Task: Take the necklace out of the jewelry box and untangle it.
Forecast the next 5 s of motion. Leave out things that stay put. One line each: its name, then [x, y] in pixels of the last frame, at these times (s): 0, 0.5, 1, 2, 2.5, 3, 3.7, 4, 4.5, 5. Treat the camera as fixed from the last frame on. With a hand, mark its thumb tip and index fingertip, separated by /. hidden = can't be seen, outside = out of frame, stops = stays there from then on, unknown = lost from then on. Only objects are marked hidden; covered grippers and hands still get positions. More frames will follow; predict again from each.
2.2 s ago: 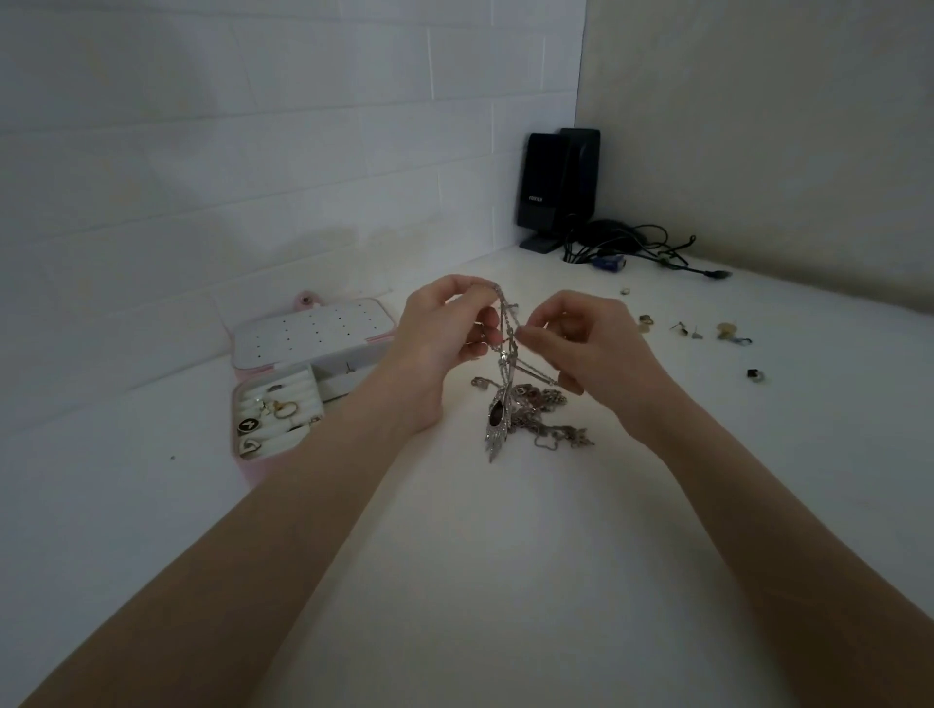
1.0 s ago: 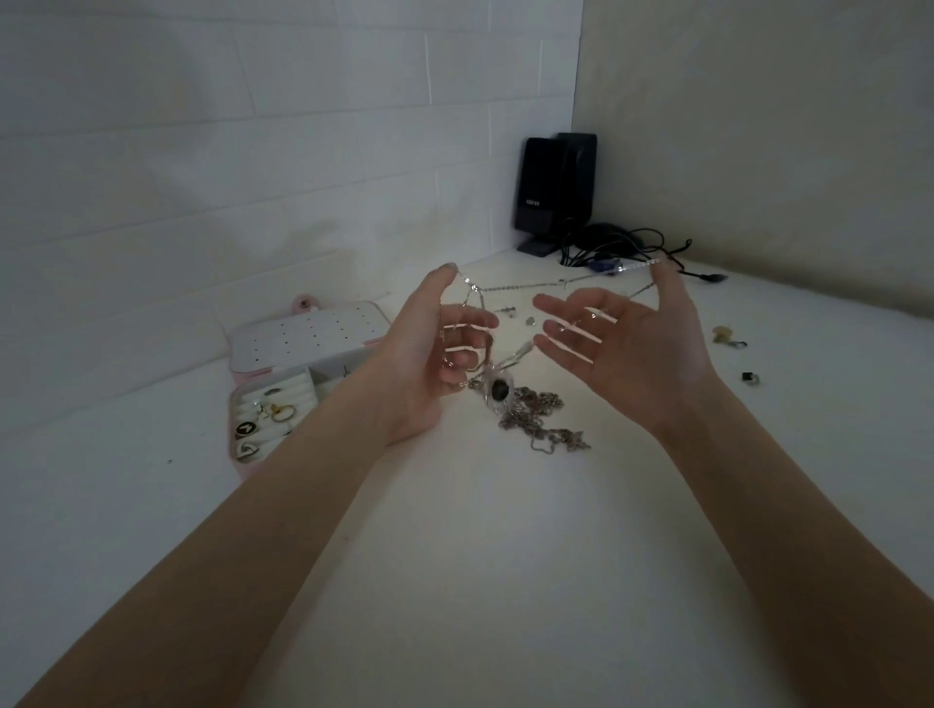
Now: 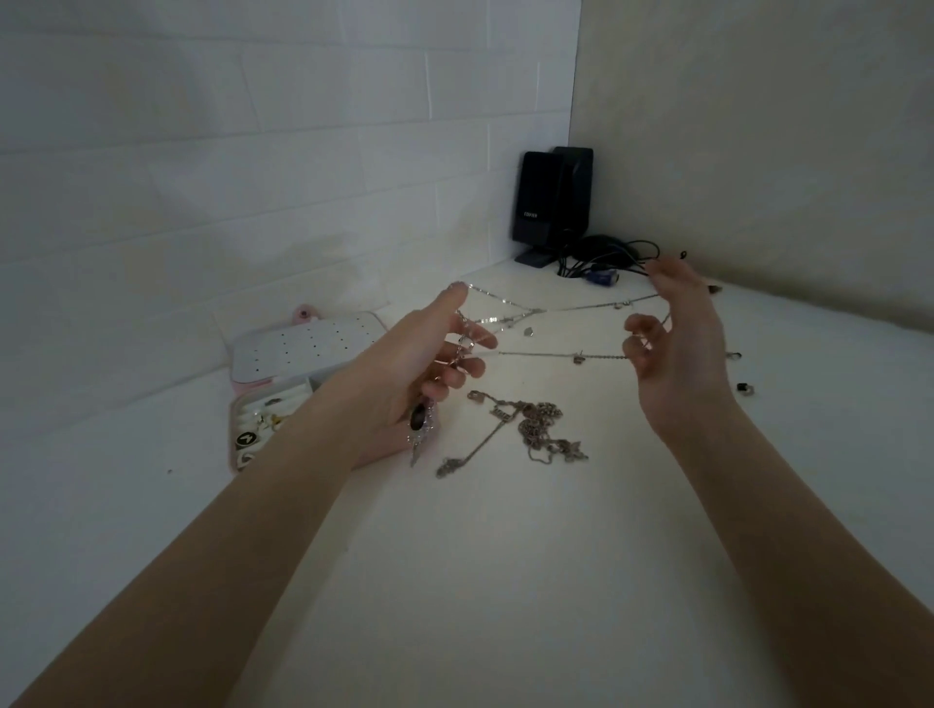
tangled silver necklace with black-stone feather pendant: [426, 409] [464, 428] [469, 422] [512, 407] [522, 406] [521, 406] [530, 407] [528, 408] stops
left hand: [470, 284]/[496, 345] [506, 325]/[526, 380] [511, 330]/[524, 370] [505, 350]/[510, 360] [504, 353]/[506, 360] [503, 345]/[510, 357] [516, 333]/[523, 342] [514, 336]/[522, 336] [520, 350]/[523, 350] [517, 343]/[522, 335]
right hand: [655, 280]/[657, 256] [558, 341]/[548, 339] [492, 406]/[492, 406] [514, 369]/[517, 379] [534, 345]/[534, 347] [520, 346]/[517, 353] [525, 348]/[510, 336] [527, 348]/[522, 335] [521, 340]/[530, 327] [532, 333]/[539, 318]

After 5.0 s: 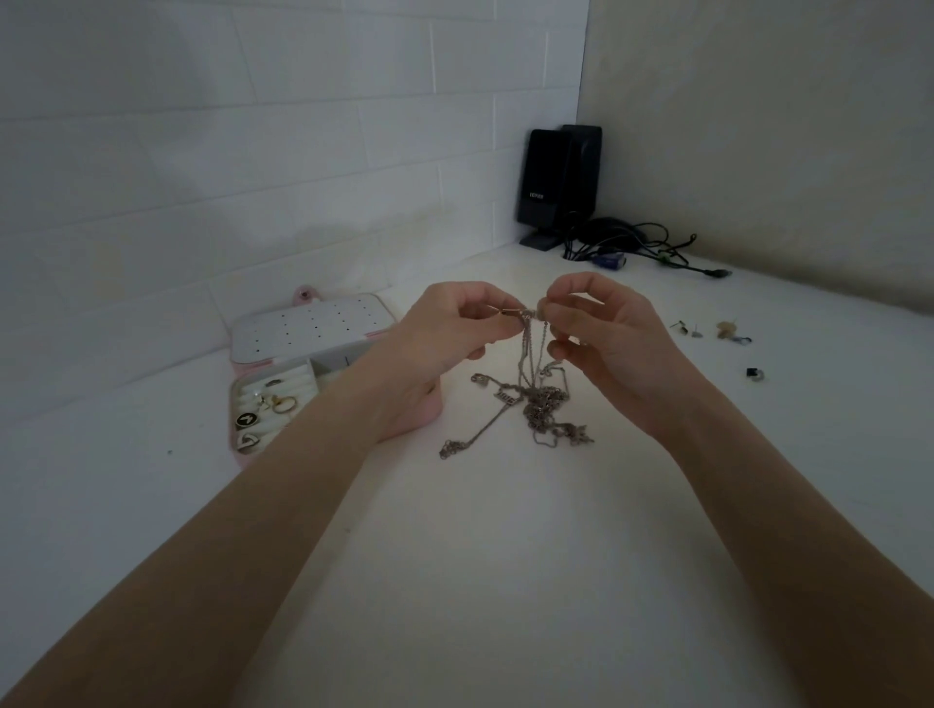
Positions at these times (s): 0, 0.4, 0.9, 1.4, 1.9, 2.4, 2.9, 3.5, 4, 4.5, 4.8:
left hand: [523, 324]/[529, 315] [518, 308]/[523, 315] [522, 313]/[524, 322] [521, 311]/[531, 318] [539, 339]/[536, 347] [529, 324]/[521, 332] [517, 340]/[517, 342] [517, 323]/[509, 327] [512, 345]/[509, 353] [516, 346]/[519, 359] [518, 353]/[523, 362]
right hand: [538, 314]/[546, 298] [529, 314]/[532, 309] [506, 335]/[514, 333] [525, 330]/[534, 315] [532, 324]/[540, 311] [528, 325]/[532, 302] [523, 337]/[533, 298] [524, 331]/[513, 322] [514, 344]/[508, 345] [513, 352]/[513, 356] [519, 356]/[516, 360]

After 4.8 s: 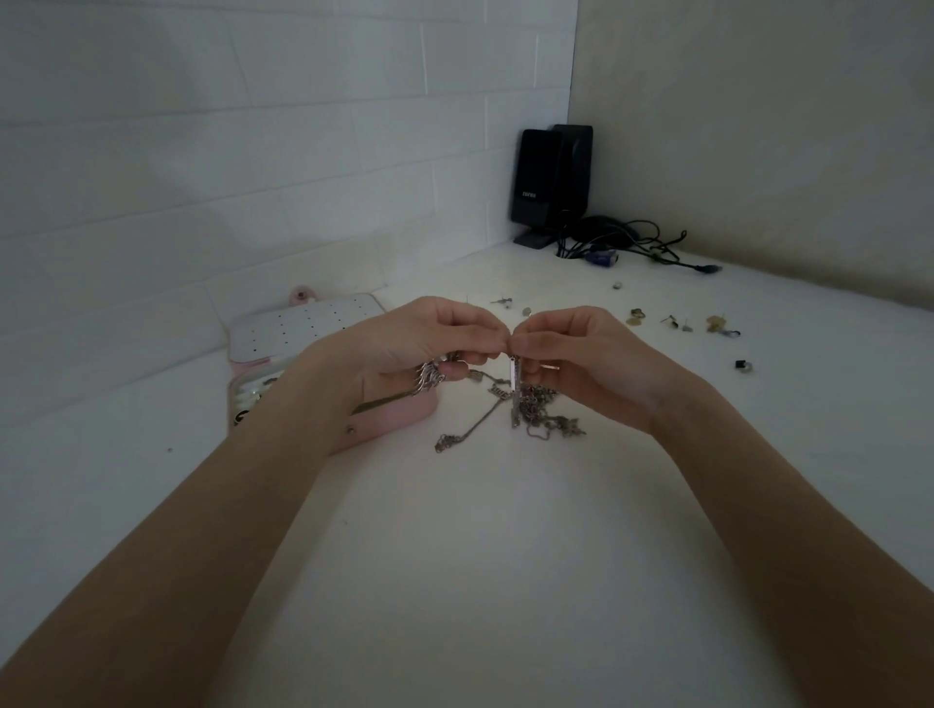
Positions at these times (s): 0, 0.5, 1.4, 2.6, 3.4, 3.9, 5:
tangled silver necklace with black-stone feather pendant: [515, 390] [525, 389] [526, 387] [519, 393] [525, 389] [518, 390] [512, 408]
left hand: [509, 348]/[515, 355] [524, 332]/[508, 329] [530, 327]/[522, 315] [519, 347]/[515, 331] [524, 337]/[527, 325] [512, 335]/[518, 340] [514, 352]/[505, 332]
right hand: [510, 350]/[507, 354] [518, 321]/[518, 327] [533, 326]/[529, 303] [512, 354]/[527, 317] [524, 337]/[544, 306] [514, 337]/[536, 307] [518, 354]/[535, 323]

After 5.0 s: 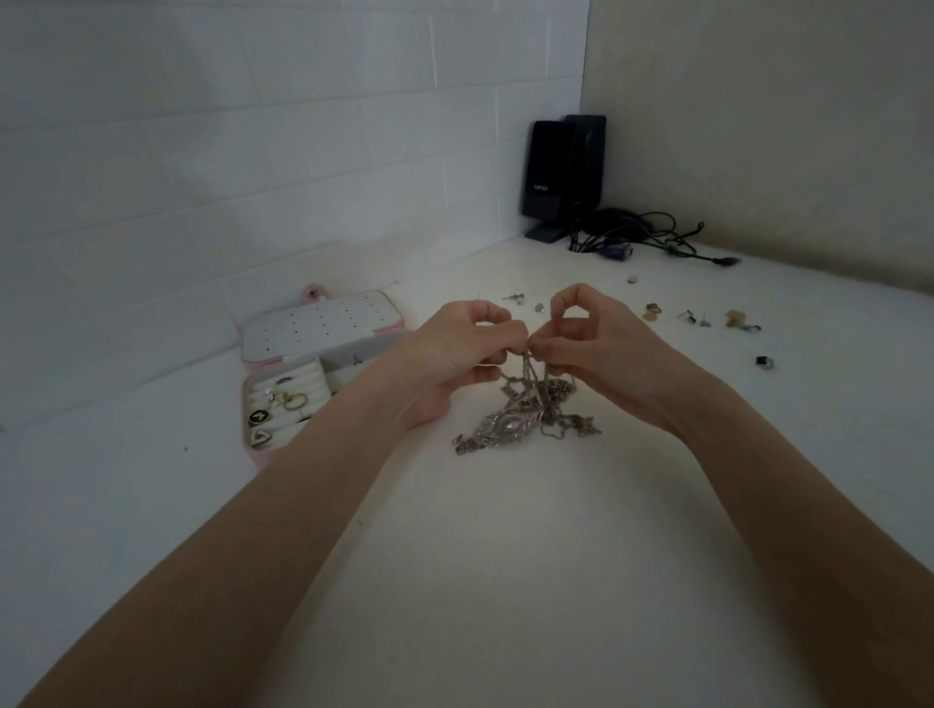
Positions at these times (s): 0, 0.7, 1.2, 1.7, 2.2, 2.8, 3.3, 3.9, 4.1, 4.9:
tangled silver necklace with black-stone feather pendant: [525, 407] [528, 406] [525, 406] [524, 404] [531, 402] [528, 421] [533, 405] [547, 396] [551, 393] [538, 392]
left hand: [528, 350]/[518, 330] [534, 360]/[533, 324] [534, 357]/[525, 325] [529, 340]/[525, 309] [536, 336]/[532, 309] [556, 361]/[553, 333] [546, 347]/[539, 328] [543, 326]/[550, 319] [540, 317]/[543, 308] [528, 336]/[520, 332]
right hand: [532, 352]/[549, 320] [527, 362]/[525, 359] [519, 360]/[525, 361] [529, 347]/[526, 351] [534, 337]/[535, 346] [548, 369]/[556, 377] [552, 332]/[551, 339] [552, 329]/[579, 337] [548, 339]/[594, 337] [543, 345]/[574, 359]

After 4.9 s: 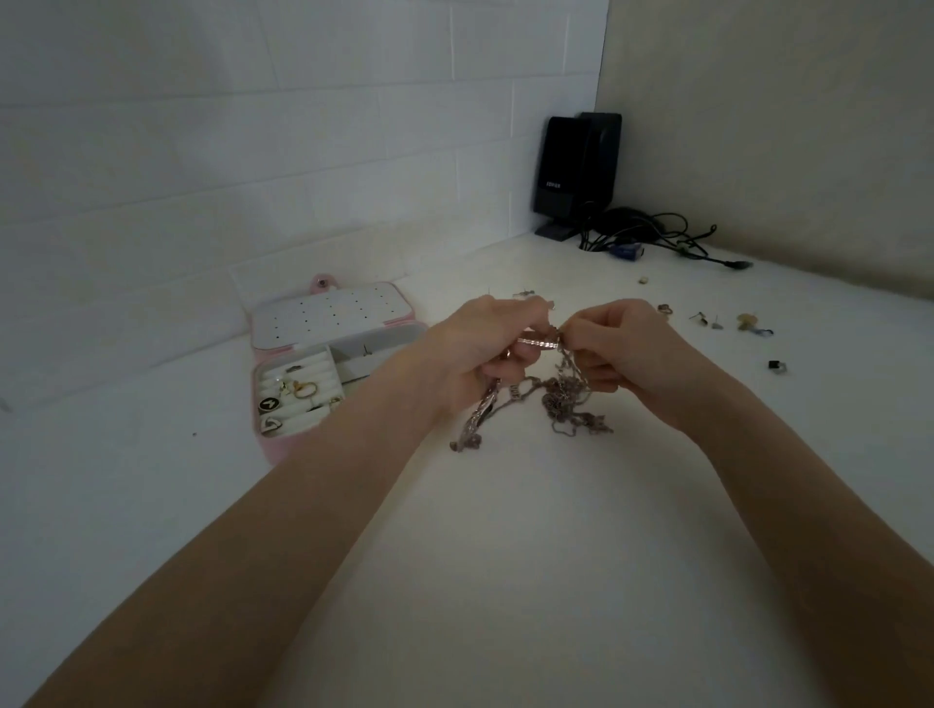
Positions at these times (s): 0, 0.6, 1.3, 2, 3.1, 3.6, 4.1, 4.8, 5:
tangled silver necklace with black-stone feather pendant: [552, 388] [550, 387] [529, 390] [516, 392] [518, 386] [528, 385] [529, 387] [525, 391] [522, 392]
left hand: [543, 331]/[536, 328] [548, 327]/[551, 326] [533, 333]/[536, 333] [537, 338]/[540, 334] [528, 301]/[531, 290] [543, 298]/[544, 324] [538, 297]/[545, 303] [561, 340]/[538, 354] [550, 341]/[543, 343]
right hand: [558, 341]/[589, 356] [554, 317]/[554, 331] [561, 302]/[560, 298] [536, 339]/[532, 361] [536, 330]/[538, 344] [562, 308]/[563, 299] [567, 317]/[555, 318] [576, 292]/[565, 296] [592, 279]/[582, 279]

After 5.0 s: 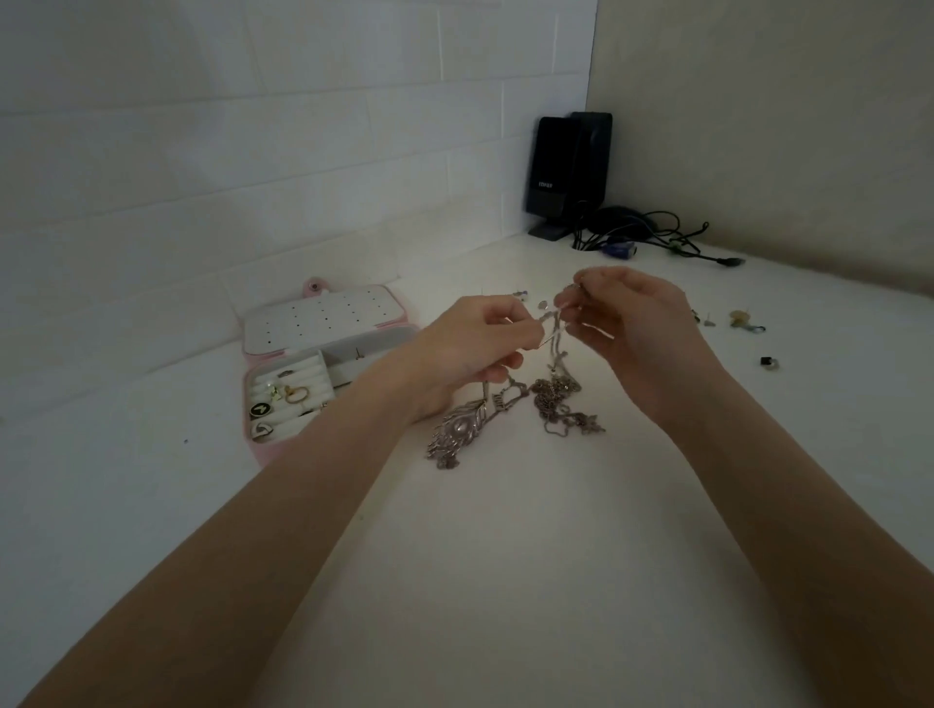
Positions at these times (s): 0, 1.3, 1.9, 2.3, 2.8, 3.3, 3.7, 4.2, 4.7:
tangled silver necklace with black-stone feather pendant: [514, 393] [525, 382] [520, 384] [519, 382] [518, 383] [516, 384] [517, 385] [526, 390] [537, 388]
left hand: [541, 341]/[534, 344] [512, 277]/[511, 306] [521, 307]/[507, 313] [516, 307]/[500, 310] [518, 282]/[517, 312] [508, 277]/[506, 315] [525, 284]/[520, 327] [541, 287]/[515, 340] [524, 272]/[523, 305]
right hand: [581, 278]/[571, 279] [576, 274]/[543, 346] [570, 284]/[538, 367] [582, 285]/[558, 351] [560, 323]/[550, 352] [520, 343]/[507, 341] [549, 296]/[540, 310] [522, 315]/[513, 332] [541, 311]/[541, 343]

